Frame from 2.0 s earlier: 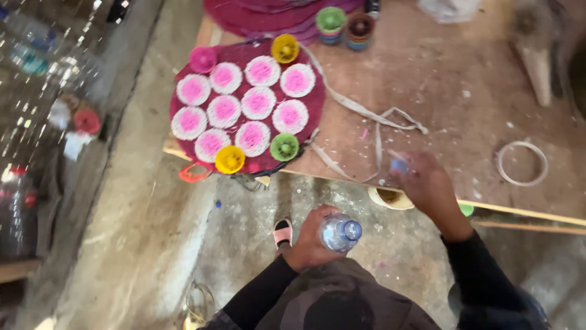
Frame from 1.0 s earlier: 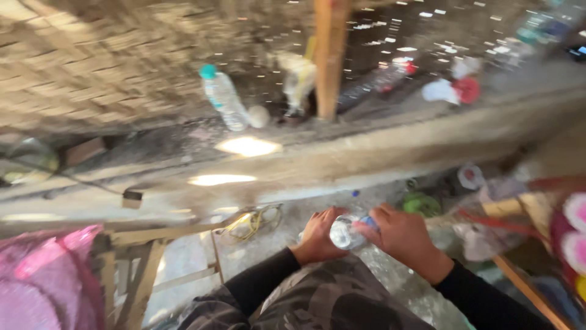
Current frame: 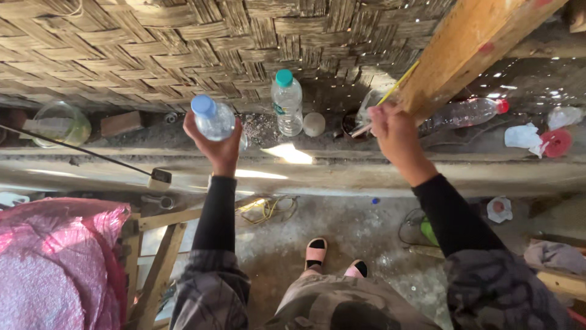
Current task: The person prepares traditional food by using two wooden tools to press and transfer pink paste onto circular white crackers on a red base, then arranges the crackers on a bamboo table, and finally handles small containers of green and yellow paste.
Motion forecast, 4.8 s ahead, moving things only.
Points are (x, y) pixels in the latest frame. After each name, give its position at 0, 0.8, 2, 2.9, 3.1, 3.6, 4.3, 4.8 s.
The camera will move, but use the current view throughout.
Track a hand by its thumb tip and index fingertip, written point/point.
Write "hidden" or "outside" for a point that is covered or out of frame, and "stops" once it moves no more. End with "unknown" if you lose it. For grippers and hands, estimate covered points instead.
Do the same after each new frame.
clear plastic bottle with blue neck: (215, 120) (224, 98) (238, 107) hidden hidden hidden hidden hidden
blue bottle cap: (203, 105) (210, 81) (214, 80) hidden hidden hidden hidden hidden
left hand: (238, 121)/(193, 112) (246, 102)/(206, 90) (344, 167)/(338, 163) outside outside outside outside outside
right hand: (372, 111)/(375, 118) (345, 112)/(355, 115) (370, 179)/(390, 161) outside outside outside outside outside

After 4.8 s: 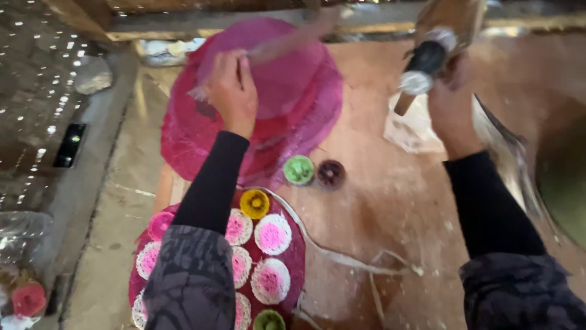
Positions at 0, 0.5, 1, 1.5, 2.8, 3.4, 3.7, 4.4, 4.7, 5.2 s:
round gray mesh mat: (266, 50) (438, 156) (428, 234) (451, 249) stops
wooden press with black barrel: (435, 50) outside outside (500, 259) (416, 309) outside (446, 324) outside outside outside
wooden plunger with pale handle: (455, 18) (571, 124) outside (473, 248) (469, 322) outside outside outside (490, 269) outside
long white strap: (362, 266) (362, 266) (362, 266) (356, 288) (389, 298) stops
left hand: (247, 58)/(246, 54) (464, 269)/(487, 256) (509, 327)/(512, 312) (350, 276)/(352, 249) (452, 312)/(442, 283) outside outside outside/(530, 325) outside/(485, 309) outside
right hand: (428, 65)/(441, 39) outside outside (492, 273)/(478, 259) outside (567, 298)/outside outside outside (447, 242)/(440, 233) (372, 329)/(358, 303)

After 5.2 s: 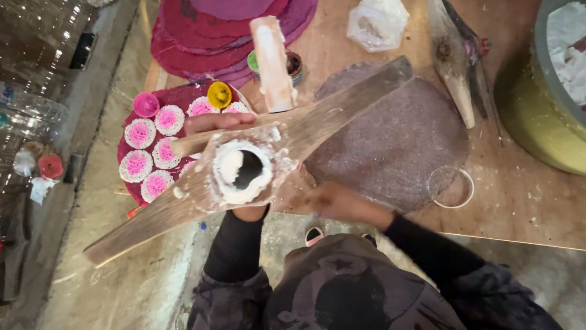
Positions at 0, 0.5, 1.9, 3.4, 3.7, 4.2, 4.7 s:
wooden press with black barrel: (241, 171) (226, 178) (254, 150) (381, 133) (376, 132) (415, 98) (469, 49)
wooden plunger with pale handle: (279, 110) (277, 112) (304, 103) (402, 67) (393, 69) (429, 45) (433, 9)
left hand: (254, 146)/(236, 127) (249, 159)/(235, 140) (269, 128)/(256, 104) (374, 116)/(365, 85) (368, 117)/(356, 85) (414, 84)/(399, 59) (490, 56)/(460, 30)
right hand: (310, 204)/(304, 186) (416, 208)/(414, 202) (417, 210)/(414, 198) outside outside outside outside/(579, 109)

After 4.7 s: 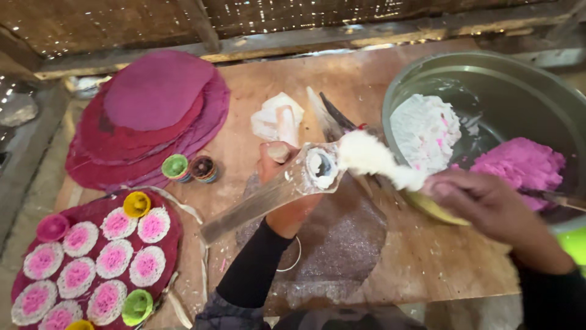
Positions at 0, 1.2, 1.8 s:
wooden press with black barrel: (318, 168) (295, 154) (204, 183)
wooden plunger with pale handle: (282, 142) (250, 143) (314, 197)
wooden-handled spatula: (421, 182) (368, 210) (479, 156)
scoop of white dough: (368, 154) (316, 181) (202, 184)
left hand: (333, 173)/(308, 153) (275, 155)/(258, 153) (242, 194)/(243, 180)
right hand: (440, 193)/(427, 189) (385, 218)/(380, 209) (433, 135)/(448, 135)

